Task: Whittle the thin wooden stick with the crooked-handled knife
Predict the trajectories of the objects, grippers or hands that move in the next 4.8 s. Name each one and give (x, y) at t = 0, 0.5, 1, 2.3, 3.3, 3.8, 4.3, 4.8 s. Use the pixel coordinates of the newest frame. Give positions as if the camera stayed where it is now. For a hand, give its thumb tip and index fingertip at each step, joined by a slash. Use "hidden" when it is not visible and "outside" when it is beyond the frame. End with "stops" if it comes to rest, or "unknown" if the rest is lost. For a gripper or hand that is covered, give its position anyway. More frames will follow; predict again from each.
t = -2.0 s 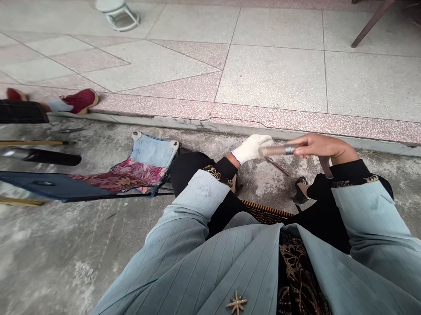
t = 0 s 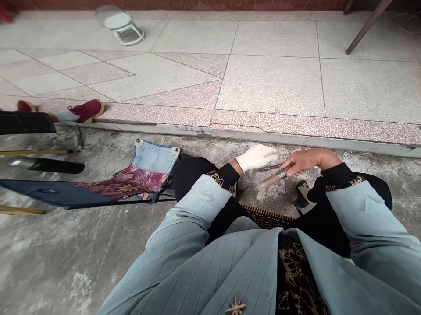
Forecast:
crooked-handled knife with metal band: hidden (305, 127) (294, 155) (300, 143) (295, 149) (297, 124) (294, 135) (292, 143)
thin wooden stick: (270, 168) (274, 164) hidden (265, 163) (253, 160) (252, 154) (254, 151) (256, 158)
left hand: (276, 155)/(275, 159) (282, 153)/(274, 161) (281, 161)/(276, 163) (281, 150)/(276, 158) (276, 137)/(277, 141) (278, 140)/(272, 144) (282, 139)/(279, 145) (281, 146)/(275, 150)

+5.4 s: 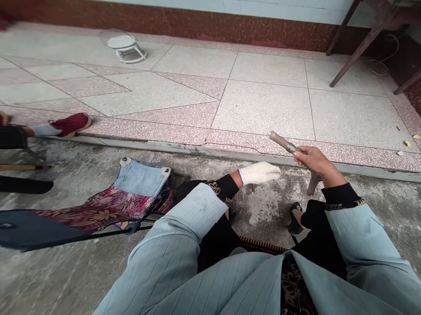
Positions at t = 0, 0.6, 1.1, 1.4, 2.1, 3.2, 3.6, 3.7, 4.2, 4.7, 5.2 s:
crooked-handled knife with metal band: (298, 153) (288, 188) (295, 157) (288, 185) (293, 160) (290, 185) (298, 154) (295, 160) (302, 156) (291, 183) (298, 156)
right hand: (292, 155)/(294, 158) (287, 193)/(288, 193) (290, 160)/(293, 161) (288, 190)/(289, 190) (289, 161)/(292, 162) (291, 189)/(288, 189) (293, 157)/(295, 159) (292, 165)/(295, 166) (296, 158)/(297, 162) (289, 189)/(292, 189) (292, 155)/(295, 161)

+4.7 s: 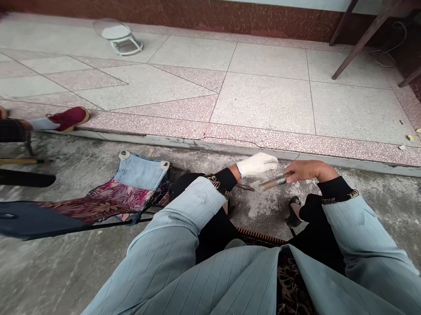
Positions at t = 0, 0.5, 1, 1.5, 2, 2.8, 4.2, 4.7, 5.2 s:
crooked-handled knife with metal band: (289, 177) (296, 150) (294, 165) (291, 156) (298, 152) (296, 150) (291, 178) (295, 153) (292, 159)
right hand: (287, 183)/(289, 183) (290, 149)/(294, 154) (292, 173)/(289, 173) (288, 159)/(291, 161) (293, 153)/(293, 156) (291, 152)/(292, 155) (292, 183)/(291, 183) (292, 157)/(294, 158) (288, 165)/(287, 166)

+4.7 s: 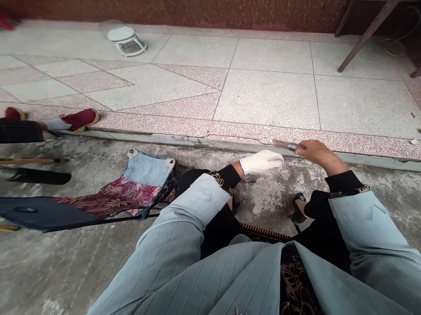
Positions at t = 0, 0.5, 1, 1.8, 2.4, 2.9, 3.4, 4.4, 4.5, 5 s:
crooked-handled knife with metal band: (299, 148) (296, 153) (294, 168) (300, 146) (305, 139) (294, 162) (296, 164) (292, 175) (293, 170) (301, 139)
thin wooden stick: (248, 179) (248, 178) (247, 185) (258, 173) (266, 184) (265, 182) (266, 185) (263, 185) (263, 184) (260, 187)
left hand: (282, 165)/(279, 169) (283, 158)/(278, 165) (280, 163)/(277, 167) (279, 158)/(279, 163) (283, 166)/(279, 171) (278, 157)/(278, 161) (281, 166)/(277, 169) stops
right hand: (295, 152)/(297, 153) (291, 159)/(291, 161) (292, 172)/(294, 173) (297, 152)/(299, 152) (299, 141)/(301, 145) (293, 169)/(288, 168) (295, 169)/(297, 169) (292, 181)/(293, 181) (293, 180)/(289, 180) (296, 140)/(299, 144)

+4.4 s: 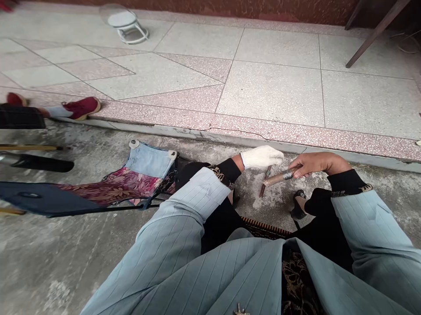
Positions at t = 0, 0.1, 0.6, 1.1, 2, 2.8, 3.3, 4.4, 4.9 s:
crooked-handled knife with metal band: (295, 171) (297, 167) (306, 135) (290, 171) (289, 165) (293, 162) (297, 147) (296, 160) (312, 132)
thin wooden stick: (265, 180) (266, 179) (262, 182) (259, 178) (266, 175) (258, 173) hidden (259, 176) (256, 174)
left hand: (282, 162)/(279, 166) (282, 160)/(280, 164) (283, 161)/(279, 166) (278, 155)/(276, 158) (277, 150)/(275, 155) (280, 153)/(279, 157) (282, 161)/(278, 165) (280, 163)/(274, 166) (285, 159)/(283, 165)
right hand: (295, 177)/(295, 178) (297, 176)/(292, 176) (301, 136)/(304, 140) (291, 177)/(288, 175) (287, 172)/(284, 171) (292, 167)/(286, 166) (294, 151)/(295, 150) (295, 163)/(297, 163) (307, 130)/(305, 136)

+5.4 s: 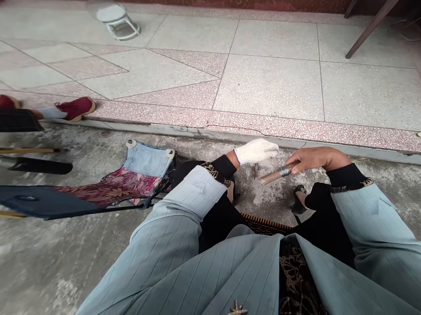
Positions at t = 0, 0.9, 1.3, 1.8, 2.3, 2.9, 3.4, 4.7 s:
crooked-handled knife with metal band: (292, 167) (293, 162) (304, 131) (295, 146) (309, 134) (295, 155) (308, 130) (297, 143)
left hand: (277, 154)/(274, 158) (277, 152)/(275, 155) (282, 157)/(278, 161) (279, 158)/(275, 162) (283, 150)/(282, 158) (278, 156)/(274, 160) (284, 152)/(283, 159) (282, 155)/(278, 160)
right hand: (292, 171)/(286, 169) (294, 170)/(288, 169) (298, 132)/(302, 136) (294, 151)/(294, 150) (305, 135)/(303, 138) (295, 161)/(294, 162) (302, 131)/(303, 135) (295, 146)/(295, 146)

